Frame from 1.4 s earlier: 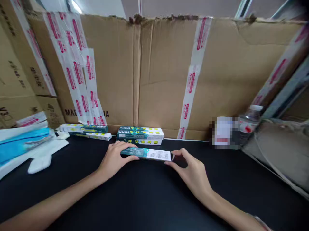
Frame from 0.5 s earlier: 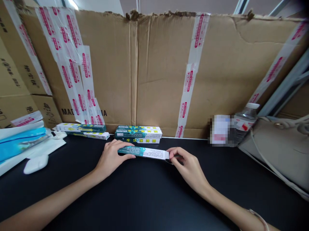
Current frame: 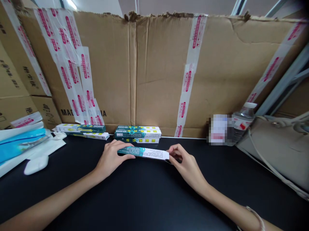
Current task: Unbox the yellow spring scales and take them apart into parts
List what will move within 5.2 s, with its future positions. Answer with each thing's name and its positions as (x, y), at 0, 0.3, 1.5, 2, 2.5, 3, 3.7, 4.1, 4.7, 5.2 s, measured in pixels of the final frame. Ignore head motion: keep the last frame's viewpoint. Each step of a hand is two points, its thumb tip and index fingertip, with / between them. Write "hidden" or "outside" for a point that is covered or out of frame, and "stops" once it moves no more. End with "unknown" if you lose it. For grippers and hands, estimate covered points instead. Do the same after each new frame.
teal and white spring scale box: (143, 153) (143, 153) (139, 153) (116, 150) (106, 148) (107, 153) (100, 150) stops
yellow spring scale: hidden hidden (168, 155) (166, 154) (163, 154) (163, 154) (164, 154) (165, 153) (161, 155) (161, 157)
left hand: (133, 155)/(134, 148) (134, 156)/(134, 148) (130, 154)/(131, 147) (106, 149)/(109, 144) (111, 152)/(111, 140) (118, 159)/(114, 148) (115, 155)/(117, 144) stops
right hand: (168, 155)/(169, 155) (167, 155)/(167, 156) (173, 159)/(169, 153) (178, 154)/(176, 152) (176, 157)/(172, 146) (175, 157)/(172, 147) (175, 159)/(172, 151) (177, 157)/(172, 151) (185, 151)/(178, 149) (173, 159)/(169, 156)

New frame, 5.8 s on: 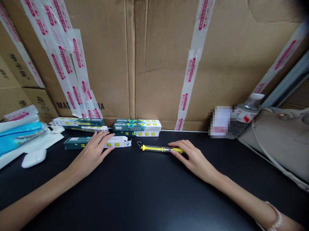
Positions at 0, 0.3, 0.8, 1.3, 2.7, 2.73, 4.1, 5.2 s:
teal and white spring scale box: (137, 126) (137, 126) (137, 126) (137, 126) (141, 153) (141, 152) (138, 162) (140, 163)
left hand: (114, 148)/(114, 135) (114, 148)/(116, 136) (114, 148)/(116, 136) (114, 149)/(117, 136) (124, 159)/(124, 147) (124, 159)/(124, 148) (117, 168)/(117, 164) (119, 168)/(123, 159)
right hand: (174, 151)/(169, 146) (174, 151)/(169, 148) (174, 150)/(169, 146) (175, 142)/(170, 135) (167, 163)/(166, 146) (168, 162)/(166, 146) (167, 163)/(170, 150) (168, 163)/(178, 165)

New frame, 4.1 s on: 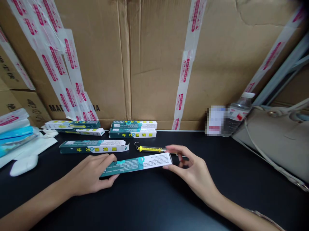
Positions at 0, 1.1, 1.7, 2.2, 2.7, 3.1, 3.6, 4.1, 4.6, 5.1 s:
teal and white spring scale box: (93, 146) (93, 146) (93, 146) (93, 146) (93, 146) (93, 146) (93, 146) (93, 146) (93, 146) (93, 139)
teal and white spring scale box: (135, 165) (137, 165) (134, 164) (135, 169) (122, 165) (129, 169) (114, 158) (103, 154) (103, 153) (89, 150)
yellow spring scale: hidden hidden hidden hidden hidden (162, 174) (155, 162) (169, 158) (169, 157) (171, 154)
left hand: (114, 171)/(114, 168) (115, 172)/(120, 162) (114, 169)/(118, 156) (114, 172)/(118, 159) (103, 169)/(107, 154) (110, 172)/(112, 158) (97, 159)/(100, 148) (90, 155)/(91, 145) (103, 158)/(108, 137) (93, 153)/(104, 137)
right hand: (164, 164)/(167, 151) (166, 164)/(176, 166) (169, 157)/(166, 155) (167, 167)/(163, 160) (169, 165)/(163, 162) (163, 175)/(157, 170) (175, 163)/(173, 164) (190, 160)/(193, 160) (175, 161)/(167, 144) (176, 156)/(169, 146)

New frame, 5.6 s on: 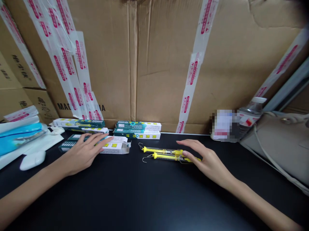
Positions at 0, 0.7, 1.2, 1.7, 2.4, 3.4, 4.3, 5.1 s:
teal and white spring scale box: (139, 125) (140, 127) (142, 150) (142, 163) (138, 163) (137, 162) (136, 161) (136, 159)
left hand: (99, 147)/(113, 138) (106, 150)/(121, 142) (116, 162)/(111, 138) (121, 172)/(125, 153) (117, 166)/(117, 159) stops
right hand: (183, 152)/(178, 143) (154, 129)/(153, 124) (162, 164)/(164, 154) (167, 161)/(167, 154) (171, 162)/(166, 158) (171, 158)/(170, 160) (172, 162)/(167, 159) (174, 162)/(166, 150)

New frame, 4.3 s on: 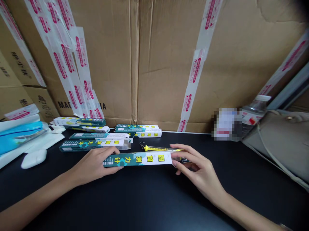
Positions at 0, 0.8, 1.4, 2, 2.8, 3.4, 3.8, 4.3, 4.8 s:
teal and white spring scale box: (94, 144) (94, 144) (94, 144) (94, 144) (94, 144) (94, 144) (94, 144) (94, 144) (89, 155)
teal and white spring scale box: (138, 159) (137, 157) (139, 167) (123, 148) (101, 133) (102, 133) (100, 133) (101, 134) (97, 147)
teal and white spring scale box: (139, 133) (139, 133) (139, 133) (139, 133) (139, 133) (139, 133) (139, 133) (148, 128) (157, 149)
yellow spring scale: hidden hidden hidden (167, 149) (178, 141) (171, 146) stops
left hand: (120, 165)/(117, 158) (120, 165)/(118, 158) (119, 170)/(122, 161) (109, 153)/(115, 140) (93, 134)/(97, 127) (101, 143)/(107, 127) (101, 143)/(106, 127) (111, 153)/(119, 144) (128, 182)/(128, 143)
right hand: (174, 161)/(169, 158) (176, 160)/(168, 148) (173, 169)/(165, 167) (185, 147)/(177, 142) (189, 140)/(186, 140) (184, 144)/(176, 144) (163, 133)/(161, 127) (167, 128)/(163, 123) (188, 152)/(181, 141)

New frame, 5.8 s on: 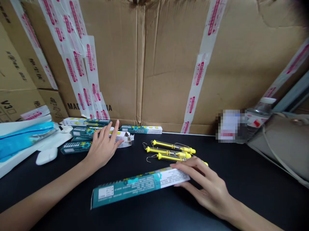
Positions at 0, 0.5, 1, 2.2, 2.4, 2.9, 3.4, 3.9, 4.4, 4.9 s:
teal and white spring scale box: (142, 184) (143, 187) (143, 187) (143, 186) (143, 185) (149, 163) (149, 163) (149, 163) (150, 164) (151, 169)
left hand: (123, 140)/(119, 122) (120, 143)/(118, 129) (118, 141)/(121, 131) (122, 134)/(122, 125) (126, 137)/(126, 124) (135, 170)/(137, 159) (134, 171)/(136, 161) (134, 169)/(137, 160) (133, 170)/(137, 160) (132, 172)/(137, 162)
right hand: (180, 178)/(174, 165) (181, 180)/(172, 168) (181, 180)/(172, 167) (180, 180)/(172, 168) (179, 178)/(172, 167) (179, 167)/(178, 154) (180, 164)/(180, 154) (184, 161)/(181, 161) (183, 162)/(181, 165) (182, 169)/(178, 171)

